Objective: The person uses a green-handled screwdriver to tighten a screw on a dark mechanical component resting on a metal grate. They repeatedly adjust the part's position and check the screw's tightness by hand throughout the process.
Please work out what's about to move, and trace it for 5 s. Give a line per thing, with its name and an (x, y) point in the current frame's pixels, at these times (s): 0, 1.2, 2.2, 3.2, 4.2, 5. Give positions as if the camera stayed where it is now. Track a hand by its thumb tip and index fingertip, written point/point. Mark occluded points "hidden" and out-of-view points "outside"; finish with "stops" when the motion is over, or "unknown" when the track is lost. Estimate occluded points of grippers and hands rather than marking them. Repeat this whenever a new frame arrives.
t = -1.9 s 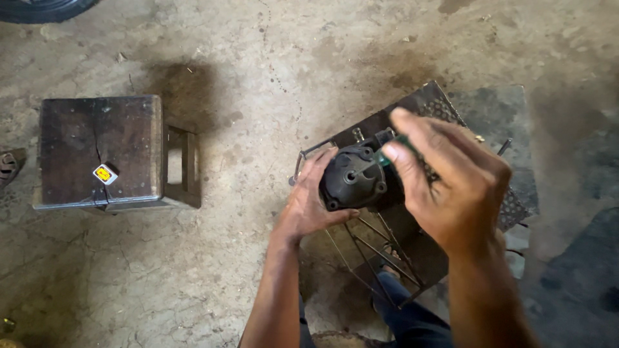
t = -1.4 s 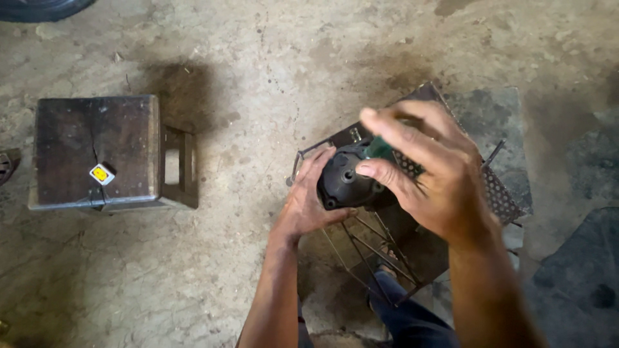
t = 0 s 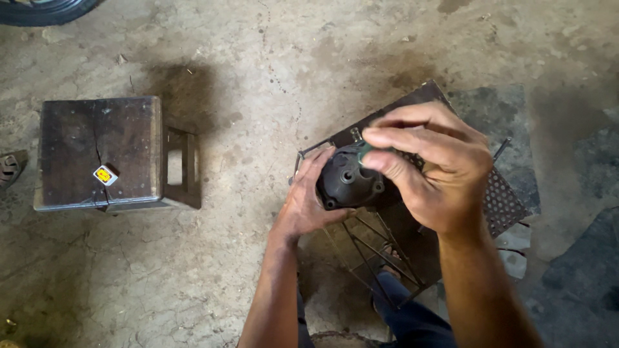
green-handled screwdriver: (364, 157) (372, 160) (362, 158) (359, 160) (350, 162) (360, 156)
left hand: (349, 215)/(332, 146) (352, 215)/(332, 147) (377, 173)/(370, 125) (371, 174)/(367, 151) (371, 179)/(360, 150) (361, 170)/(368, 145)
right hand: (364, 151)/(369, 132) (394, 149)/(392, 139) (346, 210)/(400, 151) (333, 209)/(383, 159) (332, 213)/(379, 162) (330, 214)/(378, 163)

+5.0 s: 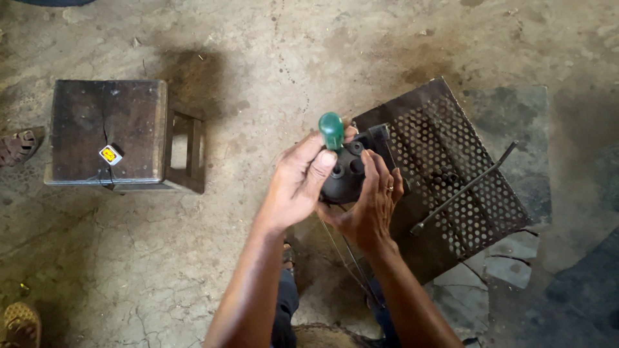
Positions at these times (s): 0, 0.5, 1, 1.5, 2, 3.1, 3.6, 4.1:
green-handled screwdriver: (334, 143) (330, 152) (328, 153) (323, 148) (324, 150) (333, 162) (326, 151) (332, 156)
left hand: (332, 158)/(343, 133) (349, 164)/(331, 147) (343, 168)/(340, 144) (335, 162)/(342, 137) (344, 167)/(346, 138) (358, 175)/(342, 158) (331, 168)/(341, 143) (353, 174)/(352, 143)

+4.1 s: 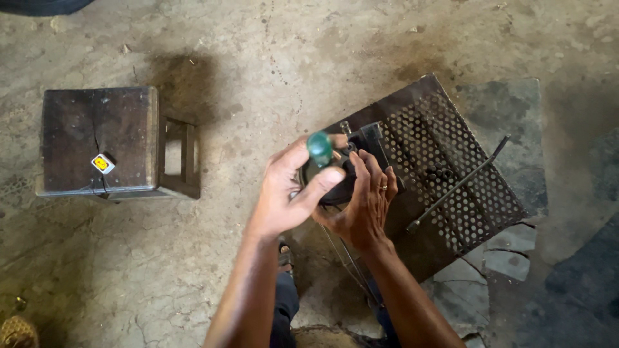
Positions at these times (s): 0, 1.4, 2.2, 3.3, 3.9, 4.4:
green-handled screwdriver: (323, 158) (313, 167) (321, 155) (316, 160) (321, 164) (318, 167)
left hand: (344, 175)/(342, 143) (333, 178)/(343, 150) (328, 169)/(335, 144) (341, 178)/(338, 153) (347, 181)/(333, 159) (347, 182)/(321, 162)

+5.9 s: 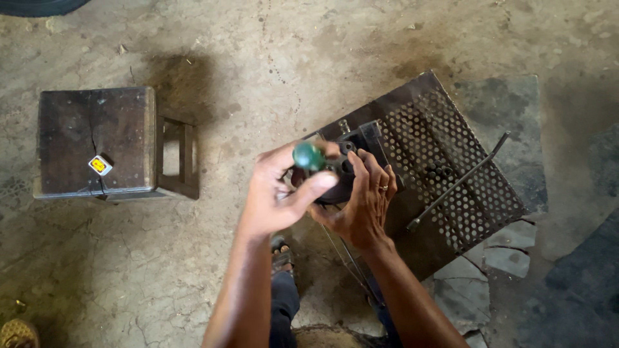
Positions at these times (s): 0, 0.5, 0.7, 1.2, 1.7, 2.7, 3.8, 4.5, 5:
green-handled screwdriver: (312, 161) (316, 161) (309, 164) (320, 161) (308, 167) (308, 163) (312, 168) (301, 153) (316, 161)
left hand: (336, 180)/(333, 155) (343, 178)/(324, 154) (327, 180)/(328, 154) (343, 179)/(331, 154) (333, 183)/(321, 164) (342, 177)/(308, 166) (334, 177)/(328, 164) (324, 166)/(327, 151) (339, 172)/(342, 159)

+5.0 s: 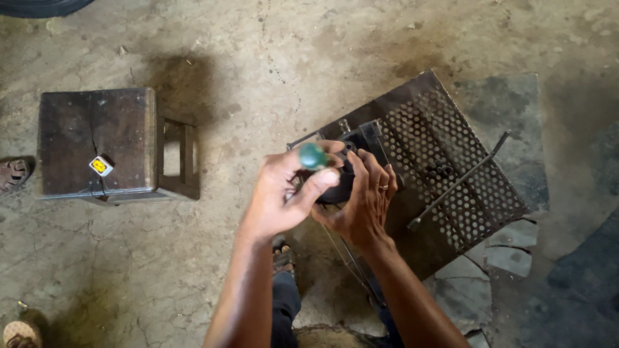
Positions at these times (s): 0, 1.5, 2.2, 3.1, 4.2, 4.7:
green-handled screwdriver: (315, 161) (313, 148) (320, 152) (311, 148) (293, 154) (292, 154)
dark domed metal component: (333, 174) (320, 180) (328, 178) (329, 174) (331, 173) (324, 173)
left hand: (339, 172)/(342, 159) (314, 217)/(289, 148) (313, 217)/(300, 153) (314, 217)/(296, 150) (315, 216)/(300, 153) (321, 220)/(295, 148)
right hand: (311, 203)/(352, 154) (309, 149)/(306, 118) (313, 157)/(322, 116) (321, 140)/(329, 110) (304, 132)/(310, 113) (305, 129)/(307, 116)

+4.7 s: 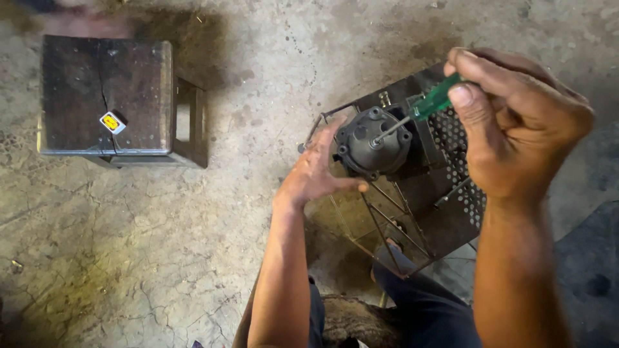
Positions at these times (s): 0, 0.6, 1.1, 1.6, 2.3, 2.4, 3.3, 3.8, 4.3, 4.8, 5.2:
left hand: (367, 191)/(344, 115) (357, 180)/(345, 117) stops
right hand: (455, 79)/(462, 64) (445, 89)/(460, 65) (437, 90)/(456, 72) (446, 81)/(458, 68) (454, 90)/(463, 71) (440, 90)/(454, 71) (445, 89)/(456, 72) (446, 91)/(459, 70) (445, 93)/(458, 73) (443, 92)/(456, 73) (438, 95)/(459, 74)

